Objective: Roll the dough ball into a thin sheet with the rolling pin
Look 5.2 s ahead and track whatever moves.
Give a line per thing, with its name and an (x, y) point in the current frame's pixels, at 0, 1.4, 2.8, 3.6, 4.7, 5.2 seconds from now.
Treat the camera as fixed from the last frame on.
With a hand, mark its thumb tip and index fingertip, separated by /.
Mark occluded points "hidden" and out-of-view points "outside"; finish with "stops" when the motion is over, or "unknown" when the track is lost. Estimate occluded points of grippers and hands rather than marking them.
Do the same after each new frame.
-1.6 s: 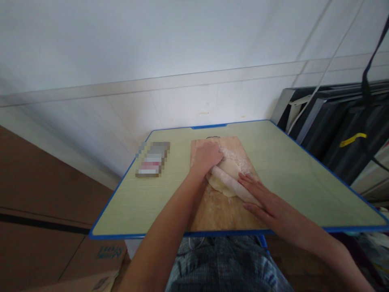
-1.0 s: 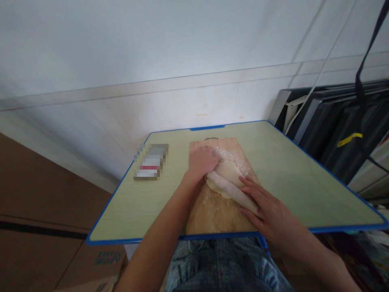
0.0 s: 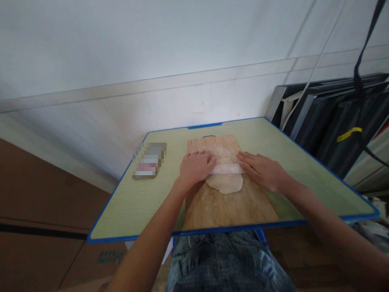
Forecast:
left hand: (214, 157)/(211, 157) (206, 149)/(205, 148) (209, 153)/(205, 151) (209, 152)/(204, 150) (207, 159)/(203, 153) (203, 157)/(200, 155)
right hand: (240, 163)/(234, 160) (236, 156)/(230, 153) (238, 163)/(232, 156) (236, 160)/(233, 155) (236, 165)/(231, 157) (224, 157)/(222, 150)

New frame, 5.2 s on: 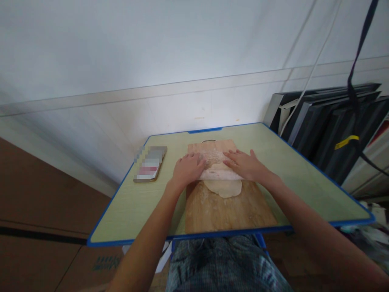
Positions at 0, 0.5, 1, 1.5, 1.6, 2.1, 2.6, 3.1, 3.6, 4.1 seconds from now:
left hand: (204, 161)/(201, 159) (205, 159)/(201, 157) (205, 159)/(201, 155) (204, 159)/(199, 155) (205, 161)/(200, 156) (204, 160)/(199, 157) (205, 159)/(199, 153) (206, 161)/(200, 146) (209, 151)/(207, 146) (215, 163)/(212, 162)
right hand: (225, 161)/(222, 155) (225, 157)/(224, 151) (224, 158)/(224, 151) (224, 158)/(224, 150) (225, 161)/(225, 150) (226, 162)/(224, 151) (224, 161)/(223, 151) (225, 148)/(220, 134) (219, 151)/(217, 139) (233, 174)/(230, 164)

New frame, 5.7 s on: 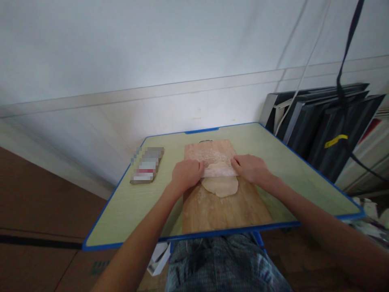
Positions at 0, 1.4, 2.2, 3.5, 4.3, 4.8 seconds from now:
wooden rolling pin: (217, 172) (220, 173) (212, 159) (212, 163) stops
flattened dough sheet: (219, 179) (219, 179) (212, 163) (212, 169) stops
wooden cutting board: (218, 186) (218, 186) (212, 167) (213, 173) stops
left hand: (203, 163)/(196, 172) (204, 165)/(197, 173) (198, 153)/(192, 161) (196, 156)/(190, 163) (196, 154)/(191, 163) (197, 158)/(191, 166)
right hand: (234, 161)/(237, 169) (235, 163)/(241, 172) (226, 151)/(231, 158) (226, 152)/(230, 158) (226, 152)/(229, 159) (226, 156)/(233, 162)

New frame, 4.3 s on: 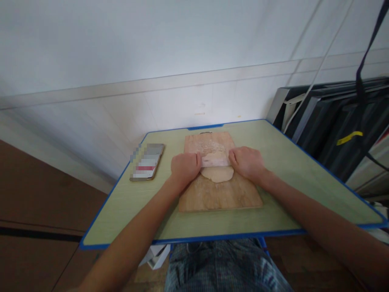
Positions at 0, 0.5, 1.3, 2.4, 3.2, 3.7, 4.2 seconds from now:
wooden rolling pin: (215, 161) (217, 163) (220, 167) (236, 135) (233, 127) (240, 137) (241, 137)
flattened dough sheet: (216, 168) (218, 170) (219, 178) (219, 177) (219, 178) (209, 147) (210, 163)
wooden cutting board: (215, 171) (216, 173) (218, 182) stops
left hand: (199, 151)/(193, 159) (200, 155)/(193, 163) (210, 163)/(197, 165) (220, 173)/(219, 161) (219, 166)/(218, 166) (202, 135)/(200, 133) (208, 149)/(211, 144)
right hand: (231, 149)/(234, 156) (231, 153)/(238, 160) (228, 174)/(235, 169) (229, 153)/(224, 155) (227, 165)/(232, 158) (230, 157)/(231, 151) (232, 159)/(234, 151)

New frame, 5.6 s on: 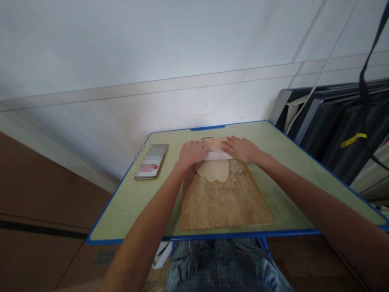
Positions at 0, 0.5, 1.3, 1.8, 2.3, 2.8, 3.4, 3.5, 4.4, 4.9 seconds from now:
wooden rolling pin: (215, 155) (215, 156) (215, 152) (214, 155) (213, 151) stops
left hand: (206, 148)/(205, 144) (204, 148)/(205, 146) (200, 142)/(199, 142) (201, 147)/(201, 148) (197, 139)/(196, 141) (197, 136)/(195, 139) (195, 136)/(194, 138) (195, 135)/(194, 138) (195, 137)/(194, 139) (197, 139)/(194, 141)
right hand: (221, 148)/(221, 145) (221, 148)/(220, 147) (219, 140)/(219, 141) (223, 146)/(222, 146) (220, 137)/(221, 138) (220, 132)/(223, 137) (219, 129)/(222, 134) (219, 129)/(222, 133) (221, 135)/(224, 137) (223, 138)/(226, 138)

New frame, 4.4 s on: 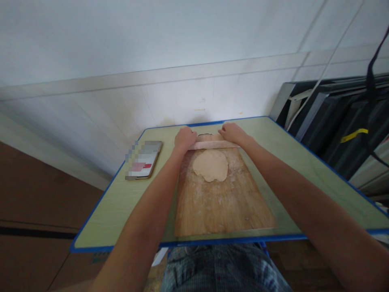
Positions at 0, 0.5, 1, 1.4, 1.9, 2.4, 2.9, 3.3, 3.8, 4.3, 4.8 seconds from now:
wooden rolling pin: (211, 145) (211, 146) (211, 146) (211, 145) (211, 146) (211, 147) (212, 147) (211, 155) (216, 151) (213, 152) (208, 158)
left hand: (192, 134)/(191, 135) (194, 136)/(191, 137) (194, 135)/(191, 138) (195, 136)/(192, 139) (196, 136)/(194, 140) (196, 139)/(194, 143) (195, 139)/(195, 144) (195, 138)/(198, 142) (197, 137)/(200, 137) (198, 139)/(199, 142) (213, 152)/(210, 153)
right hand: (220, 131)/(222, 133) (222, 134)/(225, 134) (224, 136)/(224, 136) (225, 136)/(224, 134) (225, 136)/(224, 135) (224, 137)/(222, 137) (225, 141)/(228, 145) (214, 155)/(215, 152) (222, 145)/(219, 143) (213, 159)/(212, 150) (220, 142)/(214, 140)

